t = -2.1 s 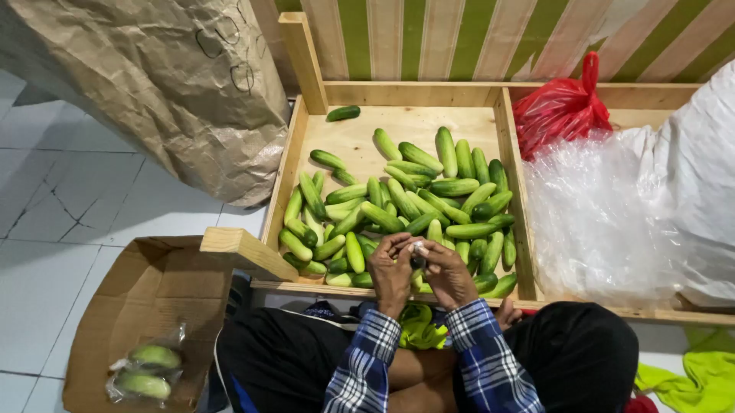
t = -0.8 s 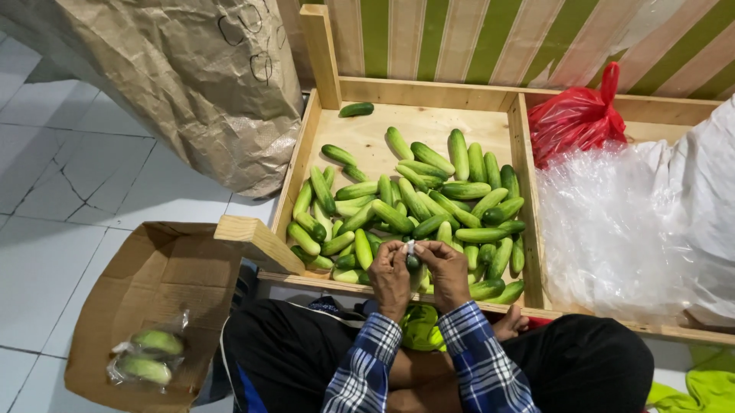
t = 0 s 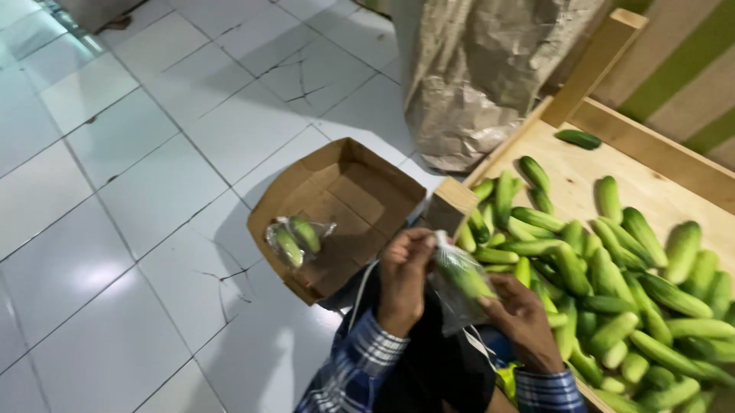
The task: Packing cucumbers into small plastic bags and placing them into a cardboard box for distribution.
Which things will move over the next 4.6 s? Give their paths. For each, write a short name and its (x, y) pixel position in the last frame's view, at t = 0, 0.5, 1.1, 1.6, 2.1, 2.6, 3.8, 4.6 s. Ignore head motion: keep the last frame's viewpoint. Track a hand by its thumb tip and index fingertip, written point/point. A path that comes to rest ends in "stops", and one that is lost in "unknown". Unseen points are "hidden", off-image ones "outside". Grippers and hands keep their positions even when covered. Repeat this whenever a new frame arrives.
cucumber in a tied clear bag: (462, 281) (332, 215) (325, 230) (330, 225) (328, 224) (316, 217) stops
left hand: (434, 239)/(434, 236) (295, 186)/(293, 187) (292, 203)/(293, 204) (298, 205)/(303, 203) (321, 191)/(314, 186) (374, 184)/(368, 171) (556, 285)/(591, 266) (554, 287)/(564, 266)
right hand: (480, 300)/(479, 283) (346, 223)/(351, 217) (344, 222)/(348, 227) (335, 239)/(342, 226) (328, 202)/(345, 220) (373, 218)/(383, 214) (554, 283)/(577, 263) (579, 300)/(598, 278)

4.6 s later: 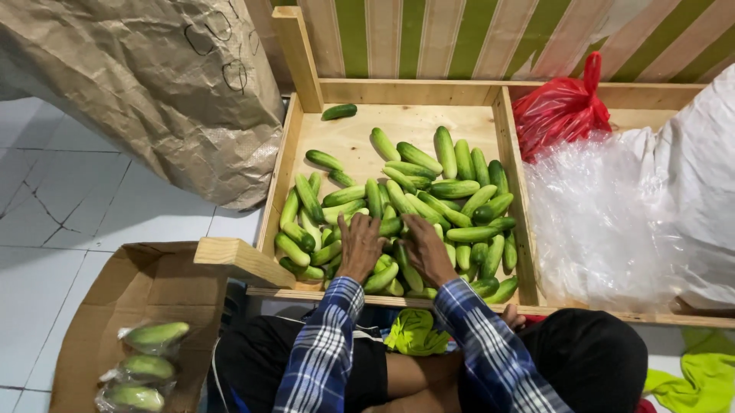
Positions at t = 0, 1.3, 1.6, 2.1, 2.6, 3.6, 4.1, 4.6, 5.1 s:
neon green wiping cloth: (417, 333) (452, 315) (440, 301) (434, 311) (449, 299) (472, 281) (468, 284) (463, 286) (454, 308)
green cucumber: hidden (411, 275) (421, 305) (428, 296) (431, 312) (441, 311) (437, 305) (435, 302) (432, 302)
left hand: (384, 242)/(378, 222) (400, 259)/(407, 243) (421, 284)/(429, 255) (420, 275)/(427, 262) (426, 278)/(437, 267) (439, 278)/(444, 265) (430, 272)/(444, 268) (419, 270)/(434, 270) (425, 269)/(437, 265)
right hand: (400, 241)/(400, 216) (455, 340)/(471, 321) (435, 316)/(440, 290) (453, 330)/(441, 308) (484, 314)/(452, 289) (470, 286)/(477, 261) (471, 294)/(480, 270) (463, 292)/(472, 269) (452, 319)/(462, 297)

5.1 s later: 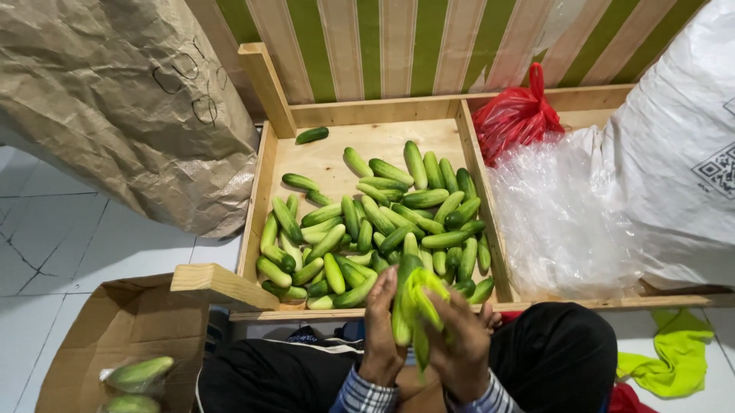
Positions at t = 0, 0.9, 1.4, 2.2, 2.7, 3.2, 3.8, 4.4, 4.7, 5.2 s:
neon green wiping cloth: (423, 303) (431, 275) (419, 304) (403, 327) (393, 343) (407, 342) stops
green cucumber: (404, 301) (407, 302) (386, 289) (386, 287) (390, 291) (409, 276) (509, 228) (515, 222) (499, 217) (459, 226)
small clear plastic bag: hidden hidden hidden hidden hidden hidden hidden hidden (524, 227) (478, 235)
left hand: (394, 270)/(406, 265) (402, 272)/(406, 271) (377, 265)/(384, 266) (391, 272)/(386, 268) (398, 275)/(386, 274) (418, 259)/(410, 259) (516, 206)/(512, 212) (515, 200)/(515, 205) (502, 198)/(501, 196) (474, 223)/(468, 203)
right hand: (423, 315)/(429, 292) (428, 277)/(435, 256) (413, 310)/(424, 287) (402, 341)/(400, 328) (407, 331)/(405, 323) (445, 286)/(445, 276) (522, 221)/(540, 203) (536, 216)/(532, 212) (520, 211)/(527, 203) (486, 216)/(487, 210)

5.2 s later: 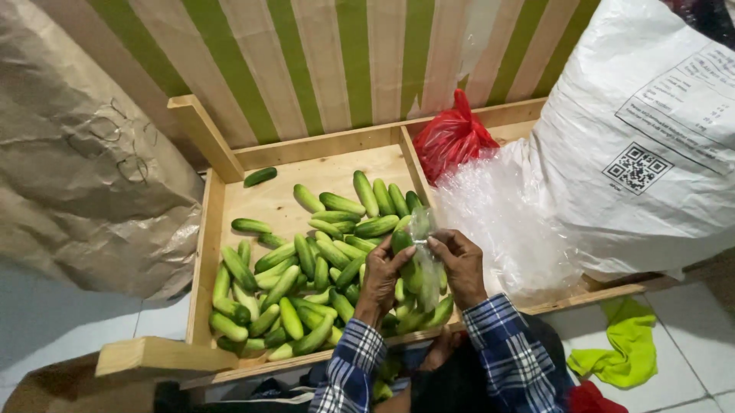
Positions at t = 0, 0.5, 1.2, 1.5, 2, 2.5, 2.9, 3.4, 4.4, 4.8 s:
green cucumber: (407, 252) (327, 300) (295, 310) (299, 319) (346, 324) (346, 279) (337, 288) (355, 277) (362, 282) (324, 294)
small clear plastic bag: (426, 258) (382, 290) (330, 276) (330, 281) (315, 299) (310, 309) (306, 309) (322, 302) (328, 293) (327, 306)
left hand: (420, 247)/(412, 228) (324, 272)/(334, 249) (314, 293)/(315, 277) (320, 305)/(315, 282) (294, 299)/(288, 283) (313, 305)/(307, 288) (304, 301)/(298, 302) (304, 317)/(308, 304) (307, 292)/(307, 291) (313, 287)/(323, 283)
right hand: (430, 239)/(431, 233) (385, 271)/(383, 260) (319, 334)/(318, 300) (318, 343)/(313, 312) (349, 335)/(344, 306) (323, 309)/(334, 273) (320, 308)/(332, 271) (344, 296)/(353, 262) (367, 278)/(367, 241) (320, 303)/(320, 267)

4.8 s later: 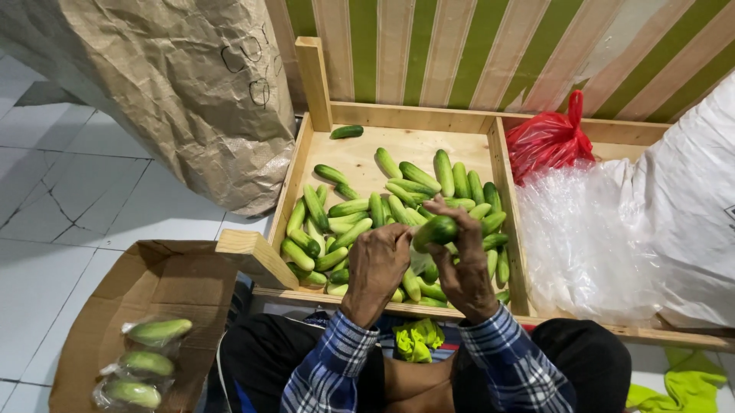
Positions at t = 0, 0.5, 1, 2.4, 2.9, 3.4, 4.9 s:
green cucumber: (434, 234) (416, 249) (411, 255) (406, 253) (420, 256) stops
right hand: (427, 241)/(438, 208) (422, 262)/(412, 229) (422, 264)/(404, 236) (427, 241)/(427, 220) (440, 237)/(441, 233) (446, 238)/(444, 229) (438, 245)/(438, 233)

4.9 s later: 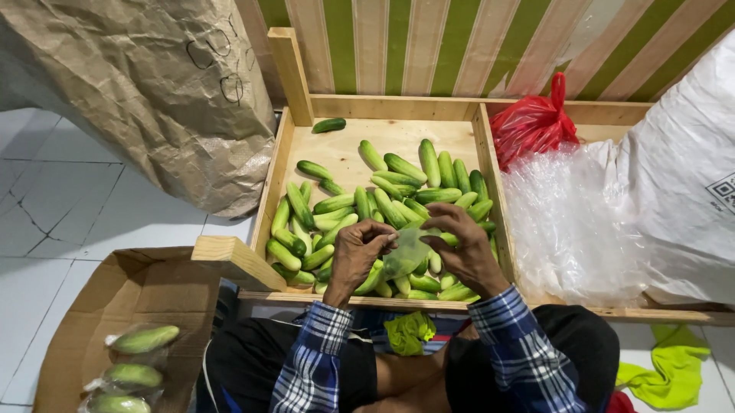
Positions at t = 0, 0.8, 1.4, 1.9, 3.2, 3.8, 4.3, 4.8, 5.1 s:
green cucumber: (404, 256) (404, 253) (403, 254) (410, 258) (410, 255) (410, 269) stops
small clear plastic bag: (405, 251) (405, 249) (404, 249) (411, 254) (411, 250) (411, 264) stops
left hand: (395, 236)/(394, 231) (392, 237)/(393, 233) (394, 247)/(378, 215) (399, 240)/(399, 235) (411, 227)/(408, 227) (424, 228)/(428, 226) (421, 253)/(419, 225) (432, 244)/(431, 234) (430, 246)/(436, 233)
right hand: (424, 239)/(422, 226) (431, 231)/(435, 212) (421, 235)/(423, 227) (428, 237)/(429, 229) (426, 236)/(426, 227) (415, 243)/(419, 221) (425, 244)/(430, 233) stops

